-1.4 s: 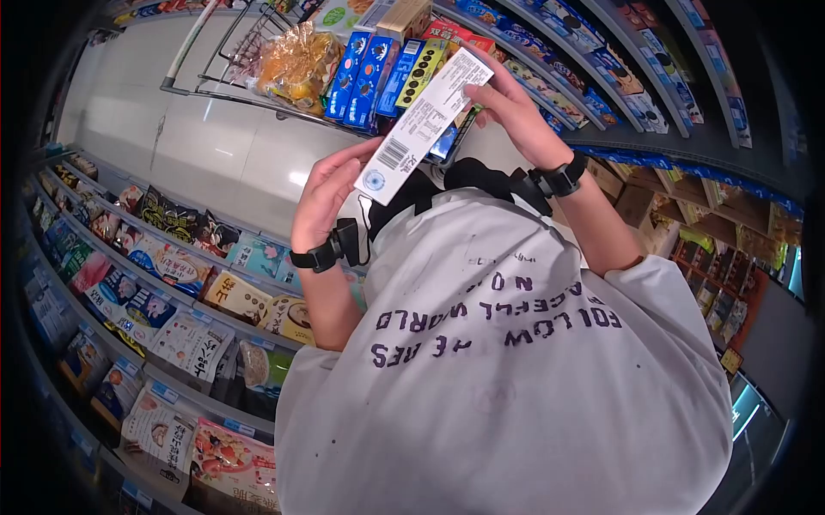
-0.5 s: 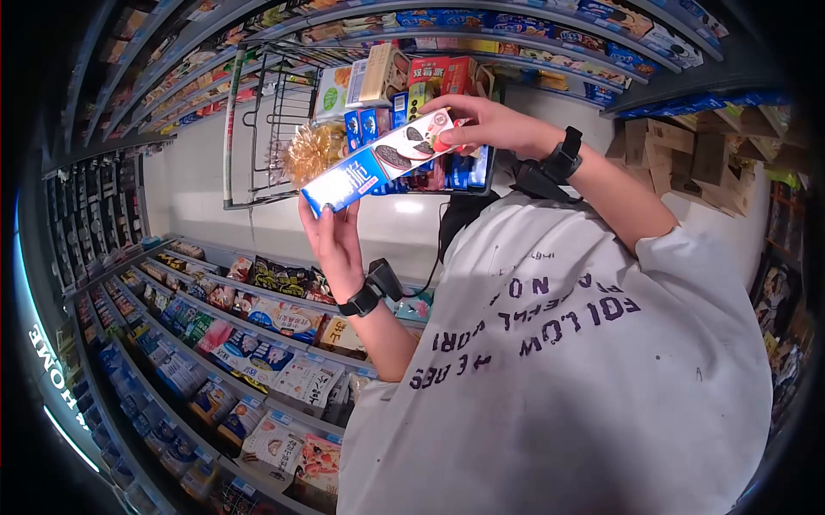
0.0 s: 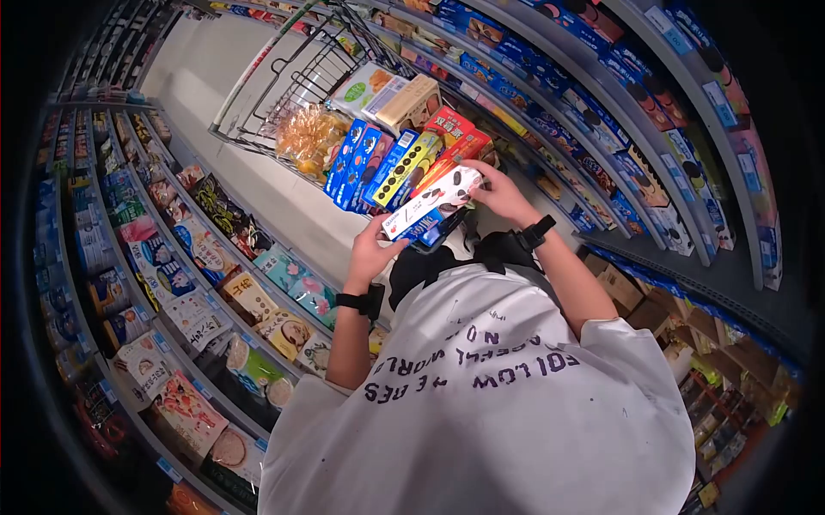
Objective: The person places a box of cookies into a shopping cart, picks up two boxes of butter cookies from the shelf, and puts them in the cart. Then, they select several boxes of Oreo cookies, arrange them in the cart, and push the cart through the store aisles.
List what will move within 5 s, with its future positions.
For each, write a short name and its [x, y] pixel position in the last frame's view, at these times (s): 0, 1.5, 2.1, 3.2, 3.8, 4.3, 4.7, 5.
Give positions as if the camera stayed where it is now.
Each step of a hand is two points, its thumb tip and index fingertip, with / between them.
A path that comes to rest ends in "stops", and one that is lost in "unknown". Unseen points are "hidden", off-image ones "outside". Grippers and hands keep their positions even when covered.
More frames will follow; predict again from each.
white and blue Oreo box: [432, 203] [410, 180] stops
left hand: [407, 241]/[395, 217] [162, 419]/[157, 411] [137, 452]/[131, 449] unknown
right hand: [471, 189]/[462, 162] [157, 384]/[145, 388] [124, 447]/[118, 451] unknown

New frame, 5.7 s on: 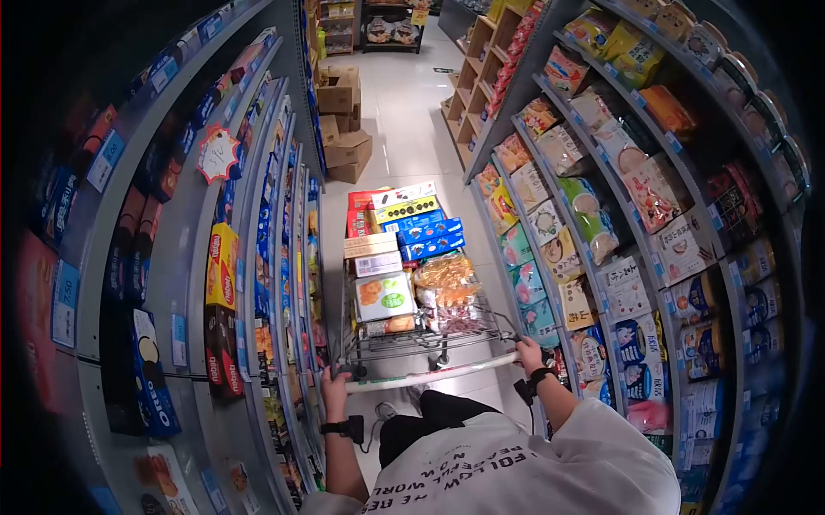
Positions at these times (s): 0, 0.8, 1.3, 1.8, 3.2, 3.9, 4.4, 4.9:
metal shopping cart: [415, 286] [422, 197] [429, 149] [422, 124] [393, 99] [390, 92] [391, 88] [393, 85]
left hand: [342, 374]/[339, 366] [367, 231]/[368, 227] [380, 149]/[382, 149] [378, 118]/[378, 117] [348, 89]/[348, 90] [384, 72]/[365, 75] [410, 72]/[410, 83] [411, 70]/[411, 79]
right hand: [517, 344]/[515, 339] [519, 233]/[519, 230] [505, 160]/[505, 160] [489, 118]/[489, 121] [446, 75]/[452, 82] [452, 79]/[457, 84] [449, 68]/[454, 70] [454, 70]/[456, 75]

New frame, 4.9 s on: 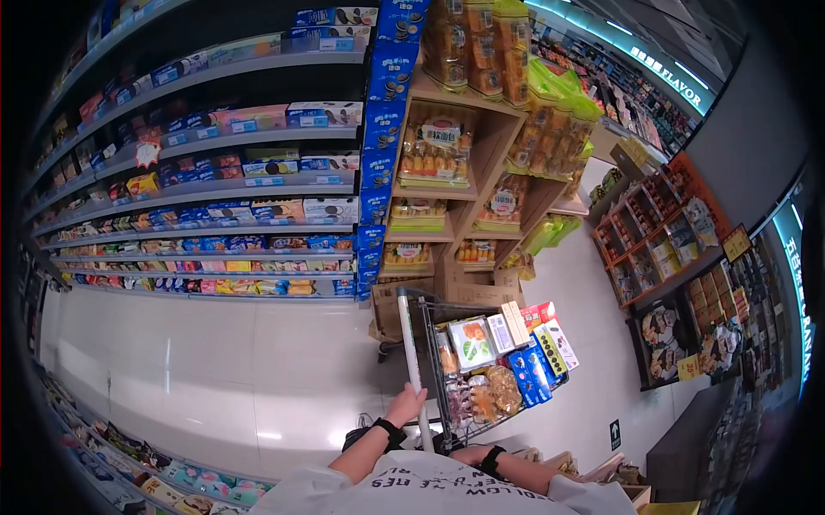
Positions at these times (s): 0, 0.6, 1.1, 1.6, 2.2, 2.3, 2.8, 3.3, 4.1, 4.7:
metal shopping cart: [487, 367] [486, 370] [471, 372] [485, 369] [478, 368] [479, 369] [481, 371] [478, 365] [461, 372] [473, 371]
left hand: [425, 391]/[411, 393] [421, 390]/[404, 394] [418, 388]/[403, 396] [418, 389]/[401, 392] [422, 387]/[409, 388] [423, 388]/[410, 389] [424, 387]/[413, 392] [402, 390]/[389, 396] [383, 438]/[380, 439] [398, 452]/[399, 449]
right hand: [444, 472]/[441, 475] [446, 463]/[438, 472] [430, 463]/[425, 468] [474, 451]/[468, 454] [518, 430]/[515, 422] [527, 438]/[524, 430] [542, 407]/[538, 399] [567, 360]/[568, 351] [564, 364]/[560, 358] [575, 376]/[571, 364]

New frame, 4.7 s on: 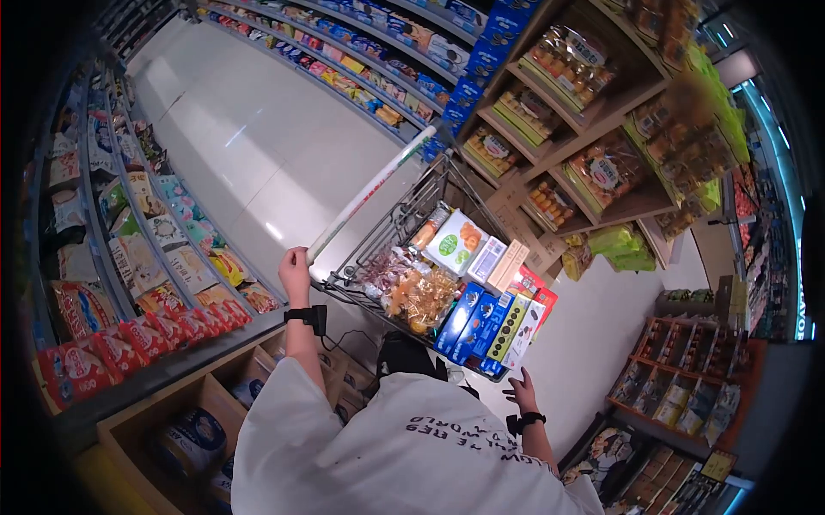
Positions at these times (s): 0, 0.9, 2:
left hand: [299, 249]/[305, 251] [444, 382]/[442, 384] [623, 311]/[618, 313]
right hand: [511, 380]/[521, 368] [540, 464]/[526, 466] [641, 369]/[634, 368]

